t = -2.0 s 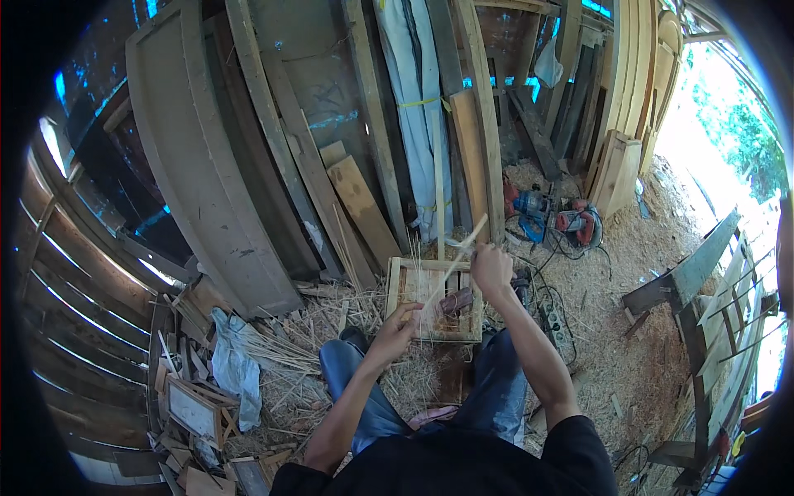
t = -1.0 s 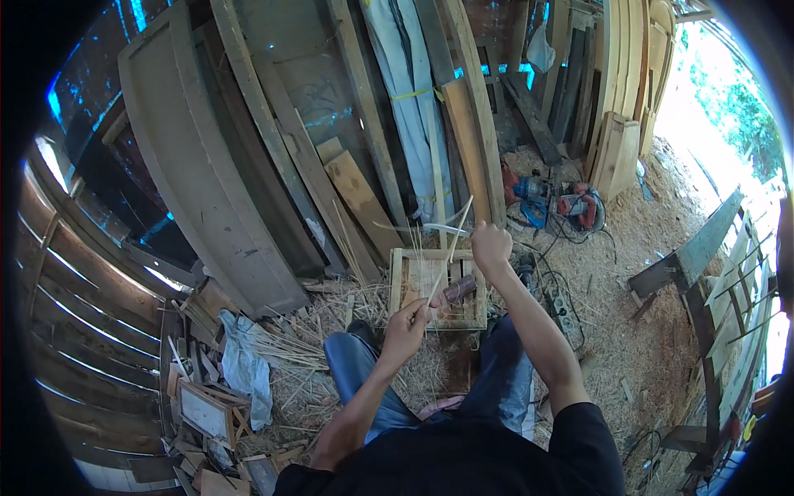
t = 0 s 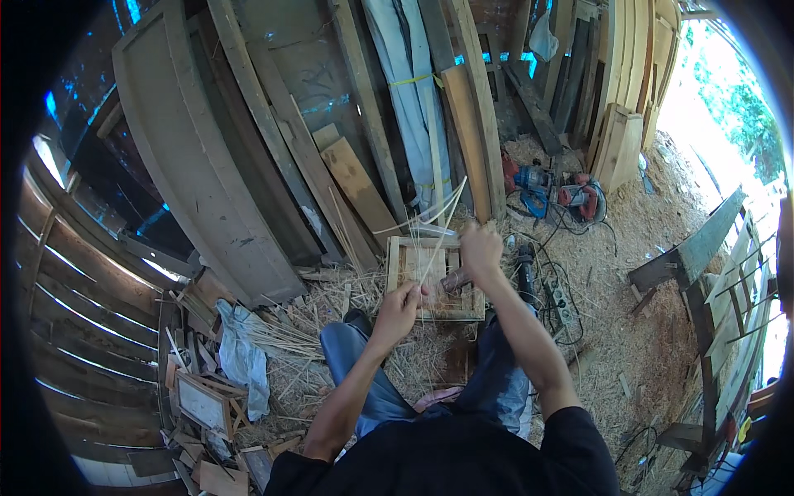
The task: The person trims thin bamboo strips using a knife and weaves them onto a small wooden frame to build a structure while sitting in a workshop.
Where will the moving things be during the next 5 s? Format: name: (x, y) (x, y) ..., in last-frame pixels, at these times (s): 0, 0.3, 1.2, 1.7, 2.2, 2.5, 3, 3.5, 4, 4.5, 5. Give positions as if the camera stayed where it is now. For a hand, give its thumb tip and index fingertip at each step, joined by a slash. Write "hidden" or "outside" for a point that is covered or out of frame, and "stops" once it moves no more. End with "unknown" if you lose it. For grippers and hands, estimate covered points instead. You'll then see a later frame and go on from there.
knife with dark handle: (445, 232) (478, 213) (475, 219) (481, 223) (555, 212) (461, 263) (486, 216) (452, 256) (503, 212) (479, 221) (464, 260)
thin bamboo strip: (438, 247) (444, 258) (447, 265) (449, 267) (406, 281) (434, 257) (463, 274) (461, 252) (458, 274) (441, 278) (417, 290)
left hand: (417, 284)/(424, 291) (423, 300)/(430, 303) (423, 297)/(425, 286) (425, 299)/(427, 285) (385, 314)/(387, 310) (411, 299)/(421, 292) (437, 308)/(448, 296) (439, 292)/(452, 284) (436, 312)/(449, 306) (437, 280)/(444, 279) (424, 265)/(435, 259)
right hand: (469, 232)/(473, 234) (494, 223)/(496, 225) (491, 228)/(492, 230) (500, 220)/(502, 221) (559, 221)/(559, 224) (473, 262)/(480, 260) (498, 226)/(502, 224) (473, 245)/(478, 245) (511, 216)/(518, 222) (465, 235)/(467, 246) (471, 264)/(472, 261)

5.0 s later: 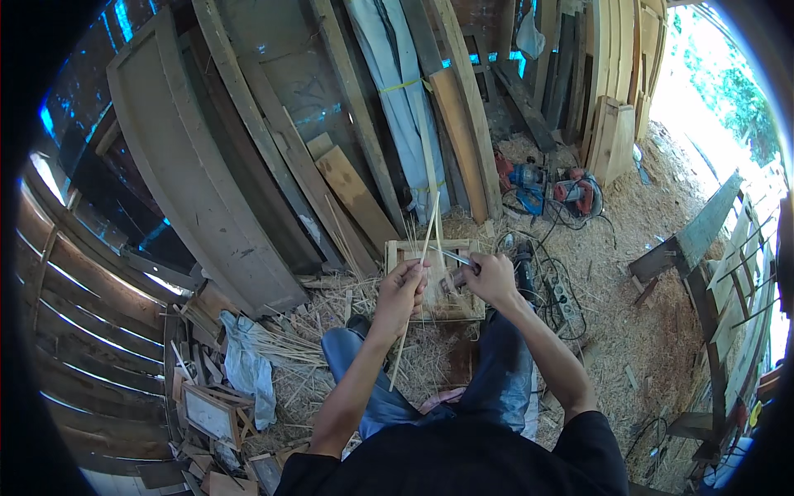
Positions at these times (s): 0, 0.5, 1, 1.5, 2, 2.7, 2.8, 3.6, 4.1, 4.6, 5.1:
knife with dark handle: (460, 259) (438, 252) (461, 230) (482, 240) (443, 282) (450, 272) (452, 266) (438, 277) (519, 228) (441, 299) (455, 285)
thin bamboo strip: (414, 290) (431, 282) (432, 295) (409, 315) (430, 305) (437, 308) (436, 309) (429, 313) (435, 338) (431, 325) (440, 331)
left hand: (420, 265)/(431, 259) (436, 271)/(441, 258) (435, 284)/(439, 273) (413, 304)/(421, 297) (428, 309)/(426, 299) (437, 309)/(444, 298) (436, 309)/(443, 298) (437, 302)/(446, 294) (436, 325)/(447, 323) (432, 319)/(444, 317) (444, 323)/(453, 321)
right hand: (467, 263)/(468, 260) (459, 240)/(462, 240) (478, 228)/(482, 230) (489, 249)/(493, 251) (465, 274)/(471, 271) (467, 265)/(472, 264) (469, 259)/(475, 259) (460, 272)/(465, 271) (522, 240)/(527, 243) (459, 283)/(464, 285) (476, 279)/(479, 277)

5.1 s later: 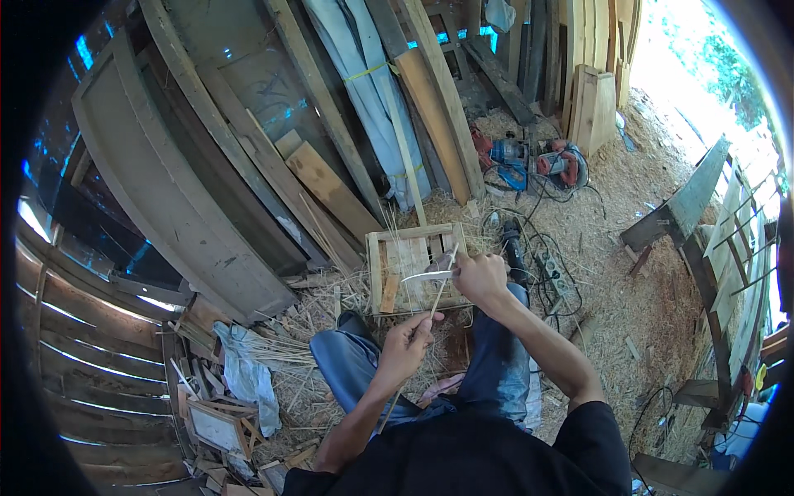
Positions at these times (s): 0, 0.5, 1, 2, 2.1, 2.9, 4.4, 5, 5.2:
knife with dark handle: (439, 274) (527, 218) (436, 301) (505, 217) (507, 217) (431, 252) (458, 285) (465, 274) (459, 273)
thin bamboo strip: (427, 326) (408, 344) (421, 325) (431, 336) (429, 335) (368, 227) (444, 269) (457, 262) (459, 265)
left hand: (429, 318)/(440, 314) (409, 339)/(422, 335) (422, 321)/(433, 308) (419, 321)/(432, 329) (419, 322)/(430, 329) (366, 226)/(367, 223) (439, 259)/(438, 250) (450, 255)/(453, 241) (452, 259)/(455, 247)
right hand: (461, 265)/(463, 263) (539, 225)/(542, 227) (452, 281)/(458, 282) (495, 240)/(499, 245) (499, 235)/(505, 241) (421, 270)/(417, 268) (451, 291)/(457, 296) (459, 283)/(462, 288) (458, 285)/(460, 289)

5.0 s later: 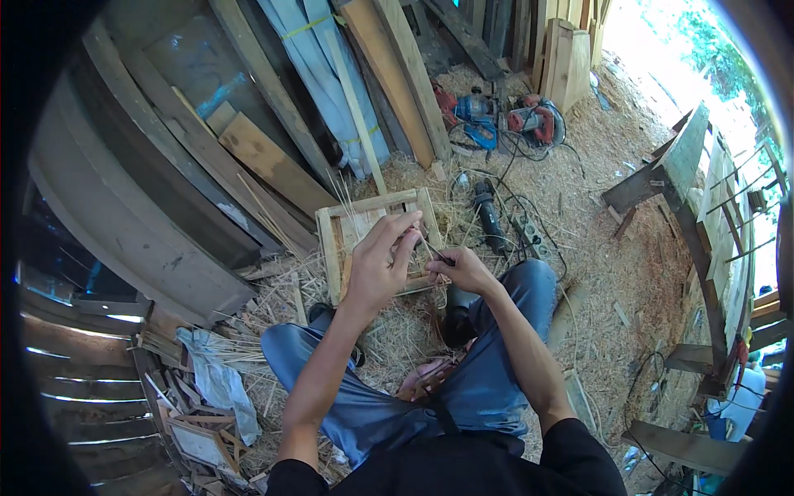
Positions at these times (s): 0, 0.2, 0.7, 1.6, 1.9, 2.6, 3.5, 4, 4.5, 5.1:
knife with dark handle: (434, 250) (426, 250) (411, 279) (438, 286) (431, 281) (416, 280) (424, 274) (439, 285) (426, 282) (426, 287)
thin bamboo strip: (423, 242) (427, 245) (428, 267) (448, 284) (442, 281) (435, 280) (414, 270) (426, 271) (432, 280) (426, 287)
left hand: (414, 233)/(416, 215) (417, 238)/(419, 222) (404, 257)/(402, 247) (425, 289)/(429, 281) (418, 286)/(421, 277) (407, 278)/(403, 273) (383, 258)/(381, 252) (403, 256)/(399, 250) (413, 275)/(406, 273) (406, 281)/(399, 280)
right hand: (428, 263)/(431, 268) (426, 264)/(430, 268) (422, 295)/(426, 290) (442, 303)/(448, 303) (439, 299)/(445, 297) (421, 298)/(426, 297) (432, 291)/(435, 287) (439, 298)/(442, 297) stops

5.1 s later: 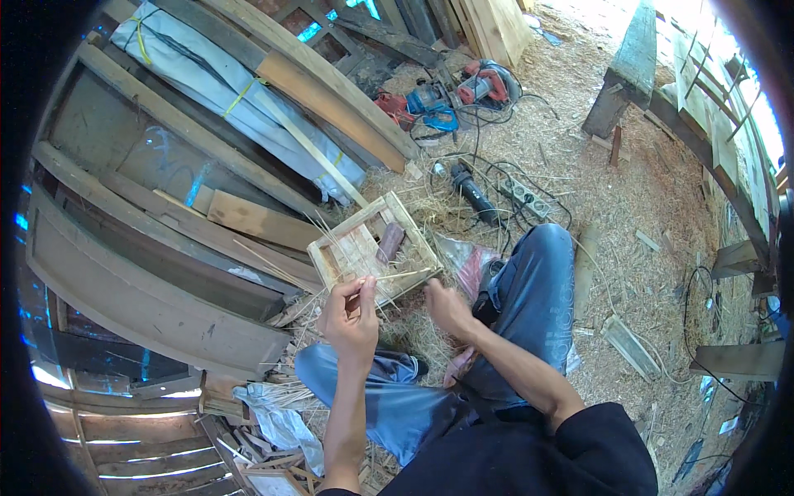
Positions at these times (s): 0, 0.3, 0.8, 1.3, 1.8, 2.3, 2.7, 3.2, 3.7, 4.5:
knife with dark handle: (422, 279) (432, 276) (403, 285) (435, 272) (405, 282) (424, 278) (445, 276) (418, 288) (414, 285) (442, 279)
left hand: (368, 278)/(362, 279) (371, 280)/(365, 281) (365, 298)/(360, 296) (362, 294)/(356, 293) (363, 300)/(359, 296) (349, 298)/(345, 294) (355, 293)/(352, 288) (374, 291)/(373, 284) (370, 292)/(368, 284) (364, 277)/(363, 270)
right hand: (432, 288)/(438, 289) (439, 290)/(441, 288) (414, 294)/(421, 289) (449, 286)/(451, 282) (417, 291)/(423, 289) (434, 289)/(439, 285) (455, 286)/(456, 285) (422, 294)/(433, 295) (422, 293)/(430, 299) (447, 285)/(450, 285)

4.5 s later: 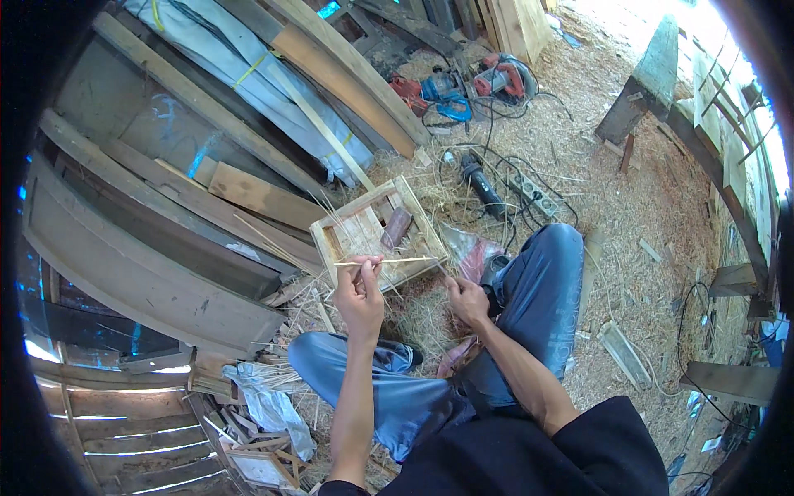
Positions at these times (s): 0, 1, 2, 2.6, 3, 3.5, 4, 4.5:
knife with dark handle: (443, 270) (430, 273) (429, 272) (448, 243) (454, 150) (382, 145) (371, 226) (378, 184)
thin bamboo strip: (388, 260) (395, 270) (397, 272) (364, 271) (397, 269) (361, 247) (363, 222) (361, 228)
left hand: (367, 263)/(367, 256) (381, 276)/(379, 266) (384, 277)/(383, 271) (338, 280)/(334, 273) (362, 303)/(365, 294) (358, 240)/(373, 242) (364, 231)/(374, 238) (361, 241)/(372, 238)
right hand: (448, 277)/(451, 278) (433, 276)/(433, 274) (435, 276)/(436, 273) (445, 254)/(439, 264) (445, 172)/(441, 182) (374, 169)/(380, 175) (384, 225)/(382, 216) (394, 178)/(400, 177)

